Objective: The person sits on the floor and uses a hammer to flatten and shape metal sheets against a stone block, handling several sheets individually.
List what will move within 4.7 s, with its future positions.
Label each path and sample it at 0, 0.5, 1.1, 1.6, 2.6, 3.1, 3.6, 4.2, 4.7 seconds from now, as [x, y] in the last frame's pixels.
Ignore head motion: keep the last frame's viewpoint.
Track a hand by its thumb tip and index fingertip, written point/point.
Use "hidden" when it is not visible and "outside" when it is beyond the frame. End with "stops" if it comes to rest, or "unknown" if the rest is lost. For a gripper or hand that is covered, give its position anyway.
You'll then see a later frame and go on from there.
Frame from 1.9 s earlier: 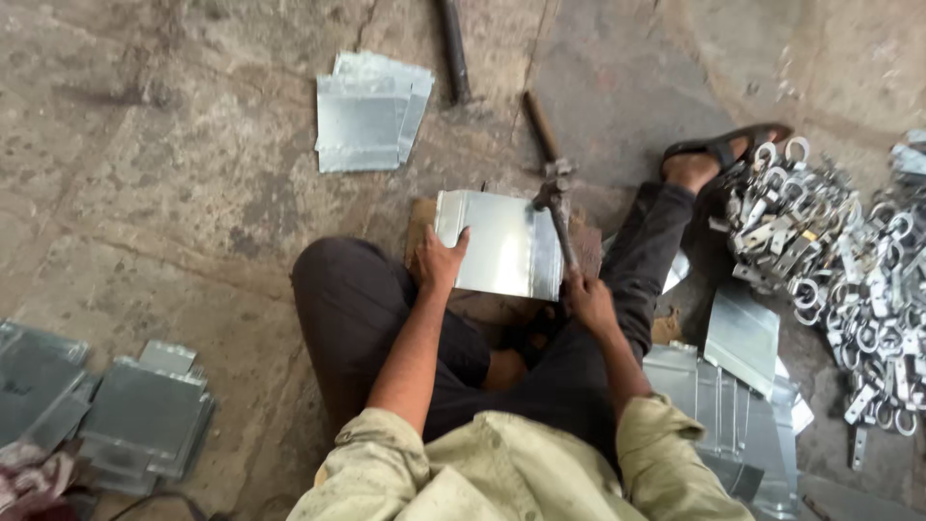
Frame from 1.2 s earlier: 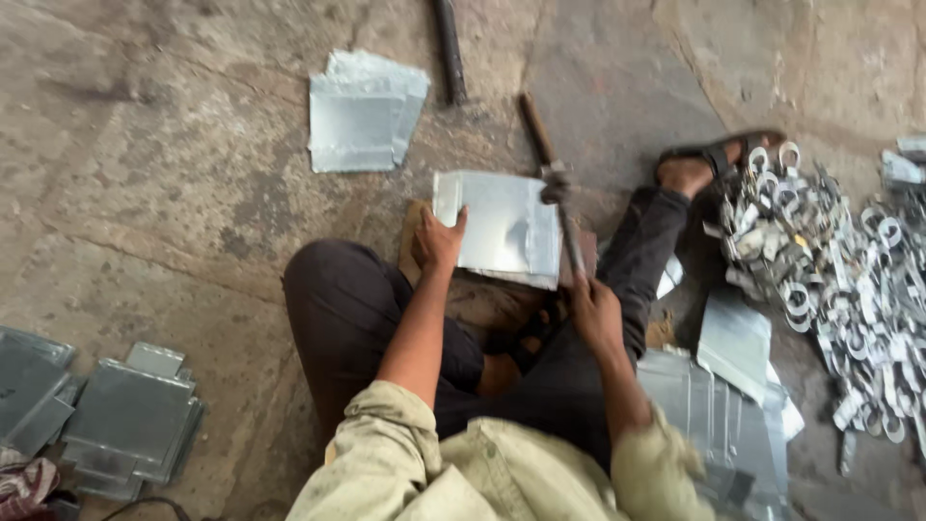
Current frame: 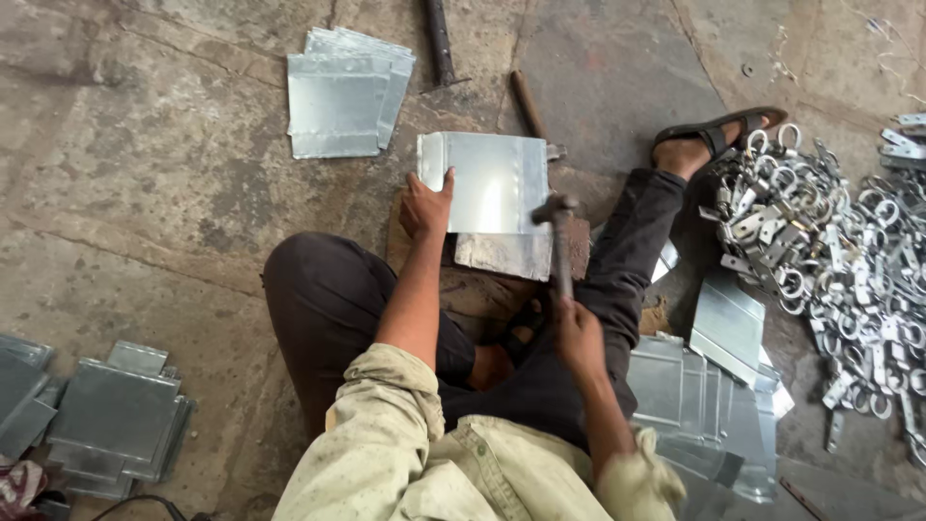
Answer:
ball-peen hammer with metal handle: [560, 258] [557, 252] [602, 281] [620, 291] [632, 291] [611, 287] [638, 260] [588, 250] [585, 254]
creased galvanized metal sheet: [483, 182] [482, 187] [507, 246] [505, 249] [536, 253] [513, 242] [516, 238] [508, 240] [511, 231]
left hand: [454, 173]/[415, 183] [450, 180]/[415, 191] [472, 261]/[442, 252] [468, 237]/[456, 239] [506, 241]/[456, 194] [492, 230]/[441, 200] [491, 224]/[438, 198] [482, 226]/[431, 205] [483, 227]/[431, 211]
right hand: [566, 302]/[560, 320] [554, 285]/[547, 298] [601, 313]/[587, 333] [614, 321]/[602, 342] [623, 320]/[608, 336] [589, 329]/[589, 335] [639, 307]/[622, 324] [595, 288]/[584, 304] [623, 270]/[639, 269]

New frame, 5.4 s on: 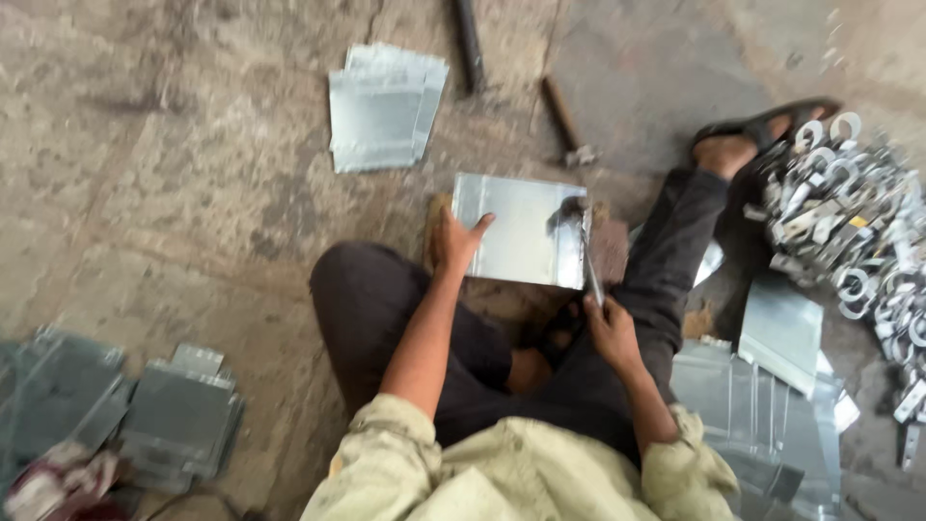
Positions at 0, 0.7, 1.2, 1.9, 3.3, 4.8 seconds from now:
ball-peen hammer with metal handle: [589, 260] [599, 247] [602, 269] [606, 297] [615, 290] [642, 310]
right hand: [604, 293]/[602, 304] [609, 294]/[601, 312] [660, 328]/[638, 312] [608, 330]/[608, 338] [619, 336]/[614, 354] [629, 355]/[624, 368]

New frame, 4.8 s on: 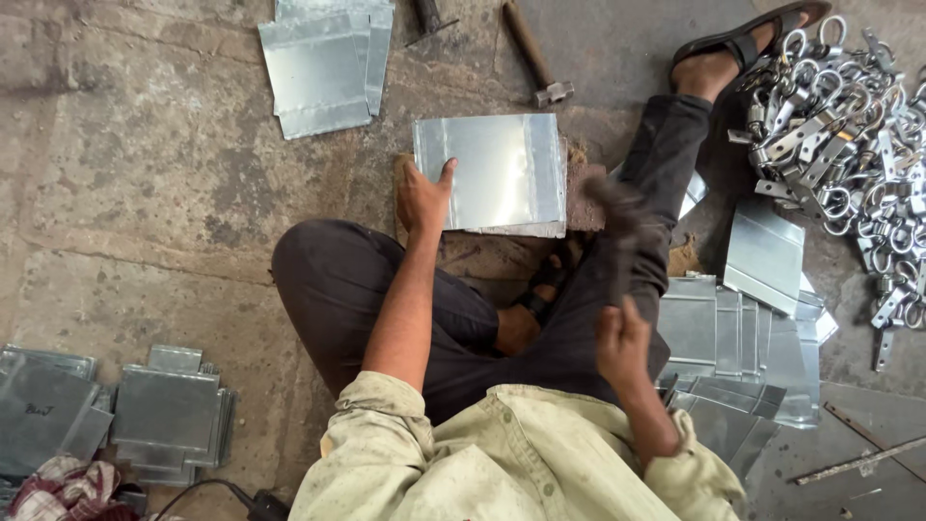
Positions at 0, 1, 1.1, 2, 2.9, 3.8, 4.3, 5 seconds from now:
ball-peen hammer with metal handle: [621, 258] [578, 228] [592, 228] [637, 218] [592, 226] [611, 221] [642, 240] [642, 240]
creased galvanized metal sheet: [488, 171] [503, 192] [498, 193] [490, 188] [474, 163] [381, 69] stops
creased galvanized metal sheet: [684, 327] [684, 327] [684, 327] [684, 327] [684, 327] [684, 327] [684, 327] [659, 317]
left hand: [455, 164]/[413, 169] [466, 177]/[423, 171] [464, 180]/[424, 176] [454, 171]/[410, 151] [437, 153]/[400, 158] [369, 154]/[344, 159] [423, 169]/[419, 166] [491, 254]/[488, 239]
right hand: [608, 305]/[604, 317] [590, 267]/[588, 276] [599, 270]/[593, 288] [611, 269]/[599, 281] [592, 274]/[594, 284] [594, 267]/[609, 261] [642, 281]/[653, 275] [673, 326]/[709, 327]

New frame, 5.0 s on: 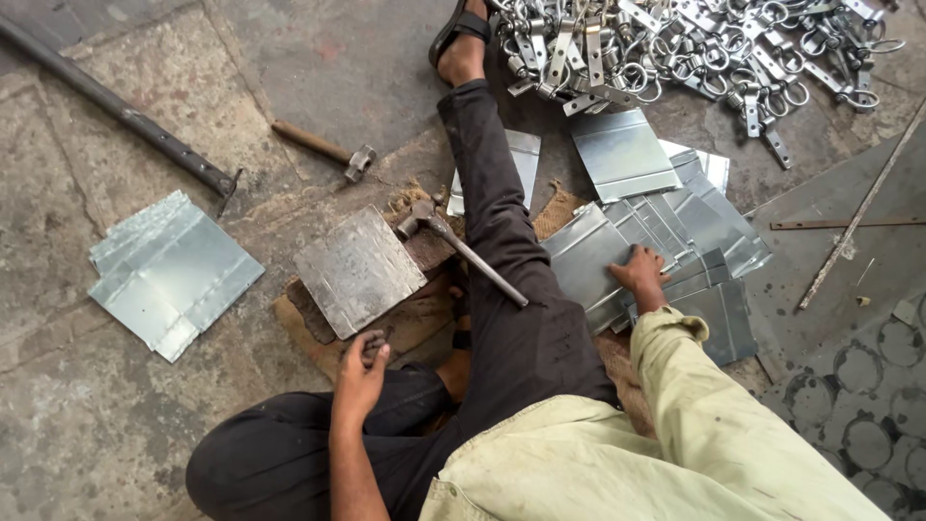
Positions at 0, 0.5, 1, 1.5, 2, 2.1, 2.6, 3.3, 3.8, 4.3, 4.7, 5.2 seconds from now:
ball-peen hammer with metal handle: [467, 253] [467, 253] [465, 235] [464, 222] [450, 247] [444, 261] [438, 283] [441, 278] [659, 223] [589, 155] [441, 244] [490, 228]
creased galvanized metal sheet: [590, 266] [574, 253] [433, 265] [352, 270] [334, 266] [327, 256] [316, 256] [317, 250] [325, 255] stops
left hand: [385, 344]/[378, 331] [380, 331]/[378, 322] [313, 315]/[354, 295] [305, 318]/[290, 304] [264, 294]/[248, 281] [256, 289]/[239, 274] [254, 284]/[234, 273] [257, 282]/[236, 266] [264, 284]/[245, 272] [259, 282]/[238, 267] [266, 284]/[244, 271] [268, 286]/[248, 272]
right hand: [605, 267]/[636, 243] [584, 258]/[599, 247] [468, 303]/[455, 293] [471, 252]/[474, 218] [463, 295]/[474, 293] [457, 309]/[463, 305] [466, 307]/[479, 324] [467, 301]/[474, 302] [567, 208]/[546, 216] [570, 173]/[559, 199] [465, 271]/[472, 282] [492, 218]/[473, 208]

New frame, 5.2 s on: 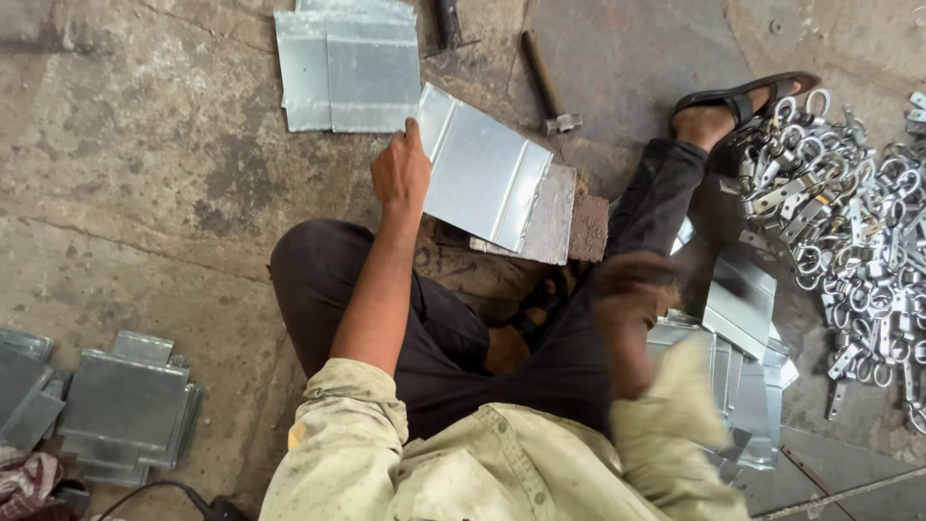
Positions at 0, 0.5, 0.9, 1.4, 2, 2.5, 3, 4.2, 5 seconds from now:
ball-peen hammer with metal handle: [673, 275] [877, 293] [642, 193] [568, 215] [614, 163] [623, 180] [678, 171] [764, 194] [738, 310]
creased galvanized metal sheet: [479, 166] [479, 171] [479, 171] [474, 175] [465, 180] stops
left hand: [410, 147]/[405, 121] [409, 149]/[405, 122] [409, 149]/[404, 123] [405, 157]/[403, 133] [400, 171]/[386, 148] [407, 161]/[387, 148] [431, 169]/[385, 149] stops
right hand: [695, 272]/[676, 249] [896, 316]/[863, 275] [632, 248]/[619, 268] [572, 246]/[567, 267] [611, 214]/[594, 238] [615, 238]/[594, 258] [661, 239]/[631, 263] [712, 281]/[670, 284] [681, 327]/[657, 291]

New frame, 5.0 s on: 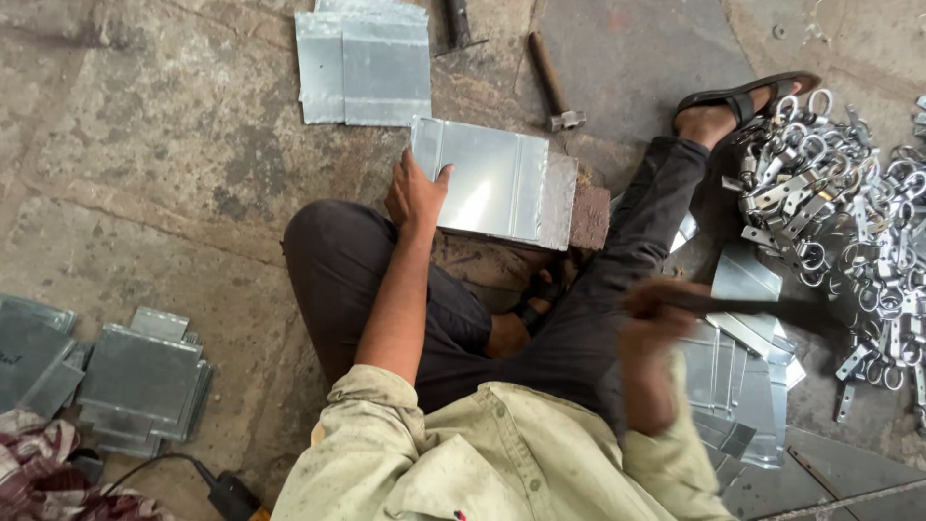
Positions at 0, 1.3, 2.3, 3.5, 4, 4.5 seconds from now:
ball-peen hammer with metal handle: [745, 307] [632, 240] [616, 254] [617, 252] [601, 245] [563, 258]
creased galvanized metal sheet: [477, 179] [479, 176] [521, 200] [527, 185] [485, 168] [481, 165]
left hand: [451, 169]/[406, 150] [451, 170]/[408, 153] [455, 179]/[440, 178] [505, 179]/[468, 117] [460, 166]/[413, 149] [452, 152]/[406, 136]
right hand: [688, 324]/[666, 289] [608, 278]/[592, 278] [602, 278]/[593, 298] [594, 282]/[593, 284] [588, 282]/[579, 293] [566, 295]/[569, 306]

